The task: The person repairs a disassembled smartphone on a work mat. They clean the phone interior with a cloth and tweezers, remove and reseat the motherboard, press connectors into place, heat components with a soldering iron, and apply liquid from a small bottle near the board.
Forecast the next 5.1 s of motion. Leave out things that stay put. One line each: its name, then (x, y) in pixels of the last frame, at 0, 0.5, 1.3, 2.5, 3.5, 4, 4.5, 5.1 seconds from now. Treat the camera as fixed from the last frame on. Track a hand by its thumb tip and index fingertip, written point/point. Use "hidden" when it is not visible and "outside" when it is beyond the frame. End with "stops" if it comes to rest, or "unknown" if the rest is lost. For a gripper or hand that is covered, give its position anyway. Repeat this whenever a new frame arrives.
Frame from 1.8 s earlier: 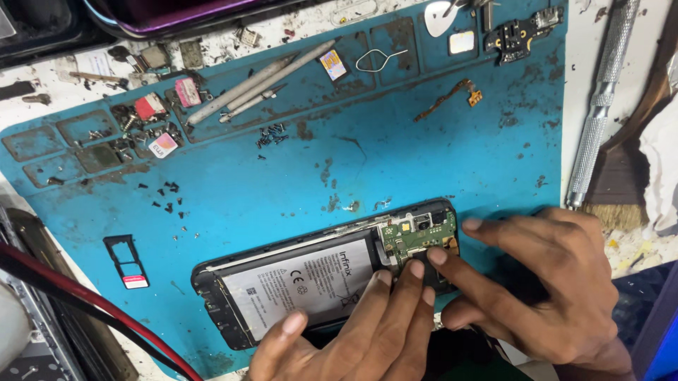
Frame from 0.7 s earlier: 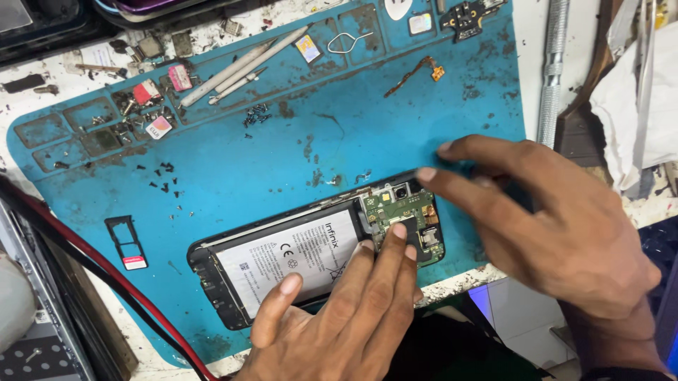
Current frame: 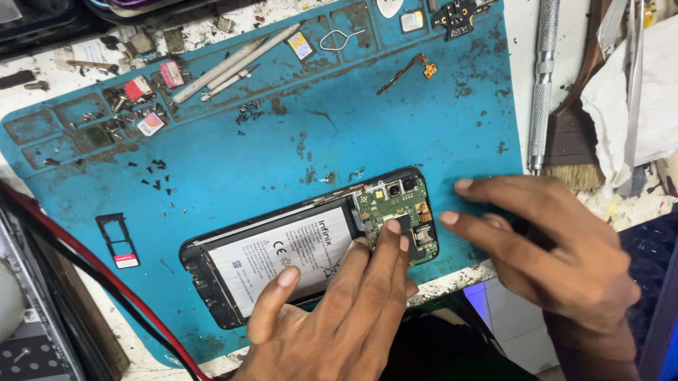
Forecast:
left hand: (399, 268)/(397, 244) (402, 269)/(394, 243) (397, 270)/(391, 238) (399, 325)/(373, 272) (418, 303)/(390, 247) (426, 297)/(395, 245) (414, 293)/(397, 243) (389, 301)/(379, 255)
right hand: (466, 216)/(447, 206) (467, 220)/(441, 216) (502, 224)/(439, 214) (477, 247)/(424, 255) (468, 236)/(427, 211) (474, 223)/(419, 222) (468, 218)/(412, 221) (444, 271)/(432, 165)

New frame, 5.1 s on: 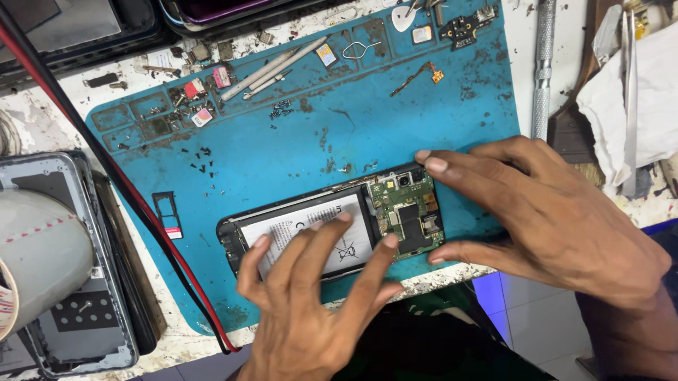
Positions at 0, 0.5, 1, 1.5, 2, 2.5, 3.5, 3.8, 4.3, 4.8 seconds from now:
opened Infinix smartphone: (331, 225) (338, 255) (422, 322) (423, 325) (421, 315) (429, 305) (420, 306) (412, 314) stops
left hand: (399, 292)/(389, 244) (402, 284)/(414, 279) (450, 367)/outside outside (400, 365)/(391, 378) (383, 356)/(386, 356) (366, 360)/(363, 354) (395, 366)/(384, 353) (403, 365)/(376, 352) (394, 350)/outside
right hand: (452, 266)/(440, 163) (433, 306)/(475, 219) (479, 352)/outside (474, 360)/(543, 345) (407, 350)/(398, 323) (413, 380)/(400, 368) (420, 357)/(406, 360) (426, 356)/(413, 351) (396, 367)/(400, 367) (405, 345)/(382, 325)

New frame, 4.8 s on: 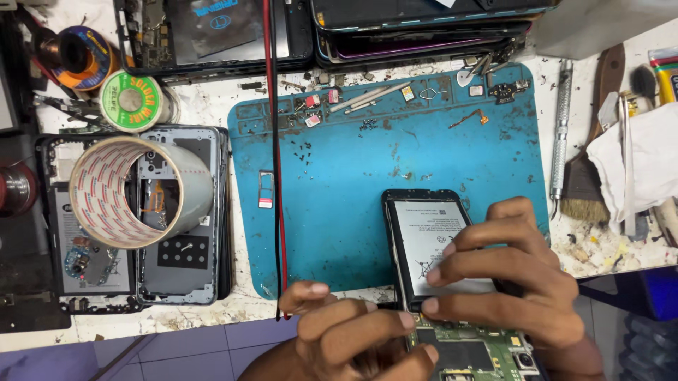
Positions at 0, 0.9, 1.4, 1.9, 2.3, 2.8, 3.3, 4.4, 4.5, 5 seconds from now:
opened Infinix smartphone: (456, 290) (454, 293) (446, 293) (444, 292) (445, 289) (444, 288) (450, 284) (406, 309) (403, 290) (392, 213)
left hand: (426, 338)/(430, 357) (421, 328)/(418, 342) (420, 345)/(406, 360) (416, 348)/(408, 357) (421, 346)/(412, 353) (420, 342)/(406, 355) (422, 334)/(396, 357) (316, 286)/(313, 243) (323, 251)/(322, 197) (393, 250)/(389, 223)
right hand: (446, 316)/(429, 295) (443, 322)/(446, 308) (526, 335)/(483, 296) (500, 335)/(478, 307) (492, 331)/(477, 310) (481, 312)/(477, 314) (466, 322)/(447, 308) (486, 296)/(483, 286) (484, 292)/(487, 275) (421, 280)/(420, 257)

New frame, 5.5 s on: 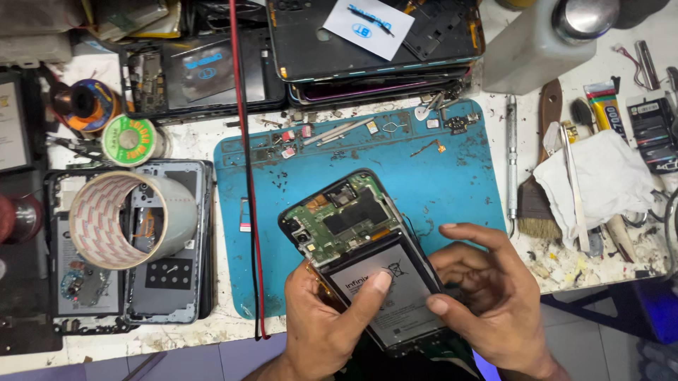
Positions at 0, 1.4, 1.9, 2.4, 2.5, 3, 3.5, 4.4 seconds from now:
opened Infinix smartphone: (366, 262) (381, 301) (382, 306) (367, 252) (365, 252) (351, 272) (337, 302) (350, 308)
left hand: (380, 278)/(378, 251) (406, 317)/(398, 286) (404, 322)/(398, 284) (380, 293)/(364, 234) (363, 292)/(345, 225) (336, 274)/(321, 245) (335, 307)/(331, 273) (354, 316)/(343, 283)
right hand: (431, 299)/(453, 226) (442, 303)/(443, 268) (441, 300)/(435, 265) (416, 263)/(419, 225) (417, 261)/(417, 225) (394, 277)/(388, 234) (377, 284)/(378, 251) (393, 286)/(383, 266)

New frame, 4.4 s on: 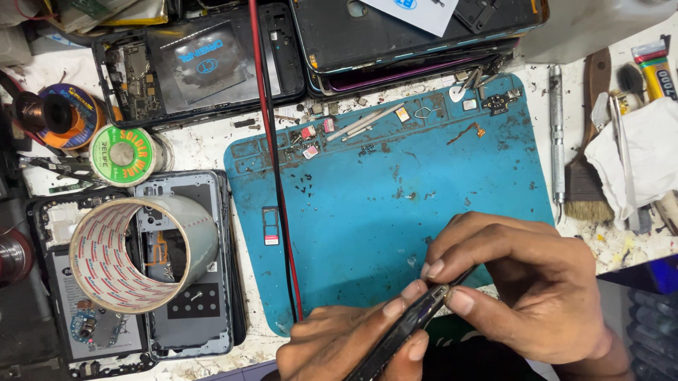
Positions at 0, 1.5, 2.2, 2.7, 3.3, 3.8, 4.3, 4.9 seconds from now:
opened Infinix smartphone: (410, 321) (416, 319) (409, 315) (408, 313) (408, 310) (409, 311) (404, 309) (399, 299)
left hand: (413, 327)/(398, 294) (413, 327)/(406, 289) (407, 320)/(394, 284) (410, 317)/(398, 280) (402, 312)/(393, 278) (405, 311)/(393, 276) (400, 312)/(387, 277) (394, 304)/(375, 271)
right hand: (454, 292)/(442, 271) (457, 289)/(449, 270) (449, 283)/(441, 263) (454, 288)/(446, 258) (453, 290)/(445, 260) (444, 289)/(443, 264) (446, 287)/(440, 262) (443, 271)/(433, 253)

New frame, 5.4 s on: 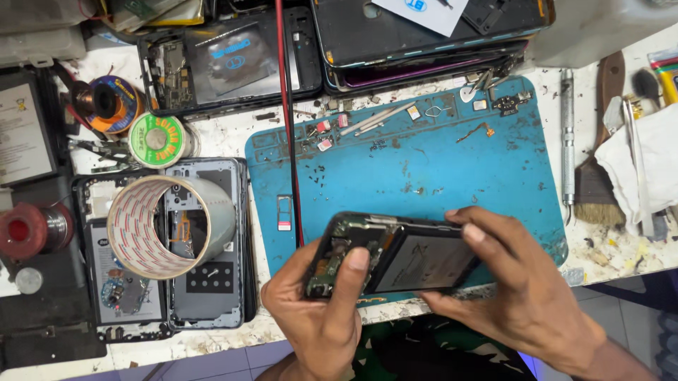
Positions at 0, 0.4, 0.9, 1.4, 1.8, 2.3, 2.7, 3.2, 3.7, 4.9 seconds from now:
opened Infinix smartphone: (394, 257) (458, 244) (446, 245) (435, 247) (422, 244) (434, 232) (434, 232) (449, 247) (398, 239) (357, 234)
white cloth: (641, 161) (641, 161) (641, 161) (641, 161) (641, 161) (641, 161) (641, 161) (641, 161) (641, 161) (653, 169)
left hand: (357, 252)/(350, 232) (412, 323)/(357, 208) outside/(221, 321) (390, 300)/(360, 215) (376, 299)/(353, 219) (384, 305)/(349, 239) (361, 302)/(326, 245) (378, 300)/(341, 234) (375, 311)/(344, 252) (307, 253)/(313, 235)
right hand: (425, 299)/(461, 228) (521, 284)/(501, 187) (587, 234)/(624, 126) (482, 289)/(453, 220) (488, 285)/(473, 215) (509, 277)/(513, 213) (507, 269)/(509, 192) (521, 274)/(527, 217) (486, 272)/(487, 207) (665, 188)/outside

